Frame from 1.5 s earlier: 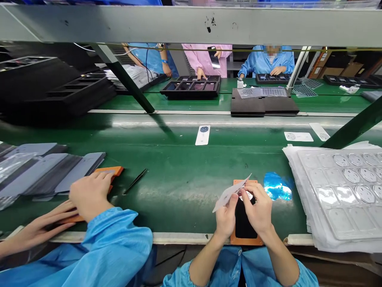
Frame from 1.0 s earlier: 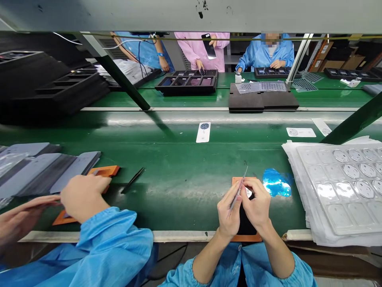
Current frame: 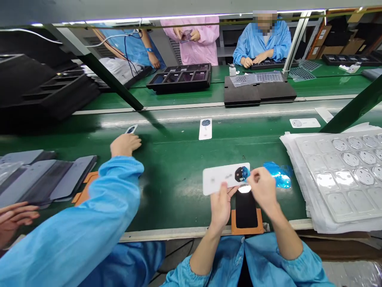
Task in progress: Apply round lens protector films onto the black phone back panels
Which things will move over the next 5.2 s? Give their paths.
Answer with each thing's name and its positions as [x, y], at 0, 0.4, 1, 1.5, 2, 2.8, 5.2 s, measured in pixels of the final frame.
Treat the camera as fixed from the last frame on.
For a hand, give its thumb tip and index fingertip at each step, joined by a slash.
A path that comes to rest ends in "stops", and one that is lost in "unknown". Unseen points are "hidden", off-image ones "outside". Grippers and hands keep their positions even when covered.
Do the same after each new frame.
white phone back panel: [226, 178] [244, 196] [252, 195] [248, 196] [252, 204] [259, 128] [300, 122]
round lens protector film: [244, 188] [244, 188] [244, 185] [244, 188] [245, 170] [247, 138] hidden
blue peel-off liner: [245, 173] [266, 185] hidden hidden hidden hidden hidden
left hand: [225, 183]/[231, 175] [234, 201]/[242, 189] [235, 201]/[247, 190] [231, 209]/[244, 196] [240, 203]/[235, 179] [237, 153]/[236, 149] unknown
right hand: [257, 176]/[255, 178] [268, 188]/[262, 182] [256, 204]/[247, 196] [256, 207]/[247, 192] [259, 203]/[250, 196] [247, 142]/[251, 137] [275, 185]/[271, 181]

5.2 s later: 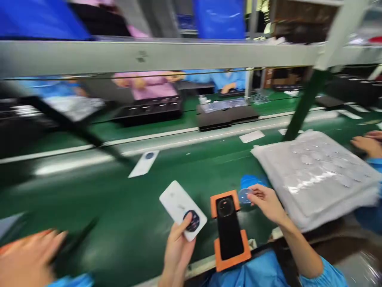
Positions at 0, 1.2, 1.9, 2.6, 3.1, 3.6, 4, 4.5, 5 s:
white phone back panel: hidden [168, 212] [202, 217] [199, 219] [198, 219] [207, 209] [188, 202] [221, 224] [222, 227]
round lens protector film: [245, 195] [217, 209] [217, 209] stops
blue peel-off liner: hidden [190, 217] hidden hidden hidden hidden [252, 190] hidden hidden
right hand: [245, 195]/[243, 192] [220, 218]/[216, 213] [217, 206]/[213, 208] [217, 206]/[213, 208] [216, 206]/[212, 209] [219, 204]/[216, 208] [258, 186]/[259, 191] [235, 220]/[225, 214] [235, 221]/[226, 214]

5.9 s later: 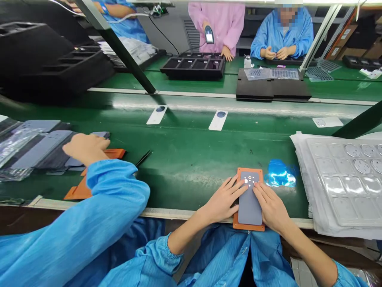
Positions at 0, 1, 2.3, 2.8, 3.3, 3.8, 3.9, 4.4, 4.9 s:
white phone back panel: [250, 199] [288, 194] [216, 190] [218, 197] [250, 188] [246, 187] [246, 187] [253, 183] [263, 186]
round lens protector film: [250, 181] hidden hidden hidden [261, 189] [260, 186] [259, 185] [270, 189] hidden
left hand: [238, 203]/[249, 185] [260, 200]/[268, 200] [246, 196]/[248, 193] [240, 201]/[247, 187] [257, 187]/[262, 174] [259, 183]/[260, 171] [260, 182]/[261, 171] [265, 185]/[264, 181] [269, 193]/[280, 198]
right hand: [262, 201]/[251, 189] [280, 193]/[270, 183] [252, 195]/[247, 195] [261, 201]/[252, 203] [261, 184]/[263, 183] [260, 182]/[265, 182] [260, 183]/[265, 182] [268, 184]/[271, 184] [291, 197]/[289, 200]

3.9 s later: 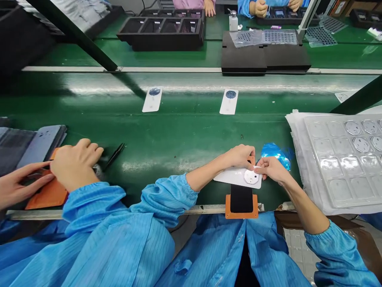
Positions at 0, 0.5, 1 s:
white phone back panel: [238, 176] [243, 175] [252, 186]
round lens protector film: [251, 176] [259, 179] hidden
left hand: [253, 170]/[254, 158] [258, 176]/[257, 171] [260, 196]/[274, 202]
right hand: [253, 171]/[258, 170] [261, 174]/[264, 175] [288, 195]/[285, 205]

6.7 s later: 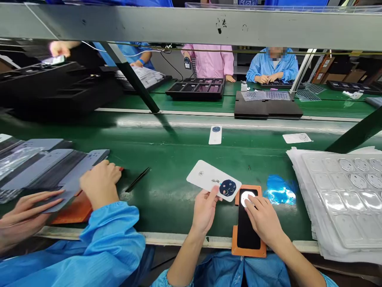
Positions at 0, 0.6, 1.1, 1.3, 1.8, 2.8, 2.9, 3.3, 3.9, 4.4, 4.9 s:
white phone back panel: [214, 180] [232, 194] [234, 196] [241, 192] [241, 193] [249, 216] [250, 216] [249, 219] [250, 224] [271, 203] [275, 204]
left hand: [219, 186]/[220, 186] [237, 197]/[242, 190] [237, 198]/[243, 189] [239, 201]/[244, 189] [243, 203]/[248, 192] [239, 214]/[249, 205] [238, 213]/[247, 204] [239, 214]/[245, 206] [238, 223]/[246, 211] [245, 208]/[244, 192] [256, 215]/[258, 217]
right hand: [248, 208]/[243, 202] [248, 193]/[244, 191] [248, 195]/[245, 192] [247, 195]/[245, 191] [248, 191]/[246, 194] [262, 215]/[251, 206] [261, 215]/[250, 206] [260, 216]/[250, 205] [264, 227]/[251, 210] [269, 210]/[262, 204] [274, 206]/[274, 205]

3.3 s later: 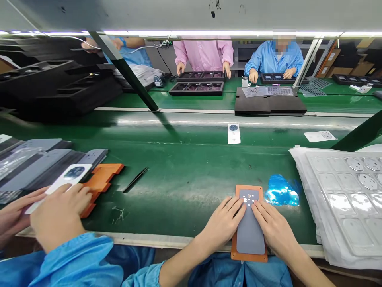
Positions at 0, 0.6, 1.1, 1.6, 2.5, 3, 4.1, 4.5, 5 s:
white phone back panel: [250, 222] [250, 227] [273, 205] [278, 207] [283, 133] stops
white phone back panel: [234, 133] [234, 133] [234, 133] [234, 133] [234, 133] [236, 132] [241, 190] [221, 194] [208, 194]
round lens protector film: hidden hidden hidden hidden hidden hidden [377, 182] [321, 187] [249, 205]
left hand: [239, 217]/[246, 207] [238, 226]/[247, 213] [245, 211]/[244, 194] [257, 221]/[259, 223] [247, 216]/[243, 192] [251, 201]/[247, 189] [233, 192]/[229, 184] [228, 193]/[228, 189] [215, 191]/[221, 187]
right hand: [261, 218]/[251, 207] [265, 230]/[252, 212] [271, 214]/[263, 207] [277, 209]/[277, 208] [252, 138]/[256, 138] [247, 140]/[255, 134] [368, 184]/[372, 180] [324, 188]/[318, 181] [249, 212]/[245, 205]

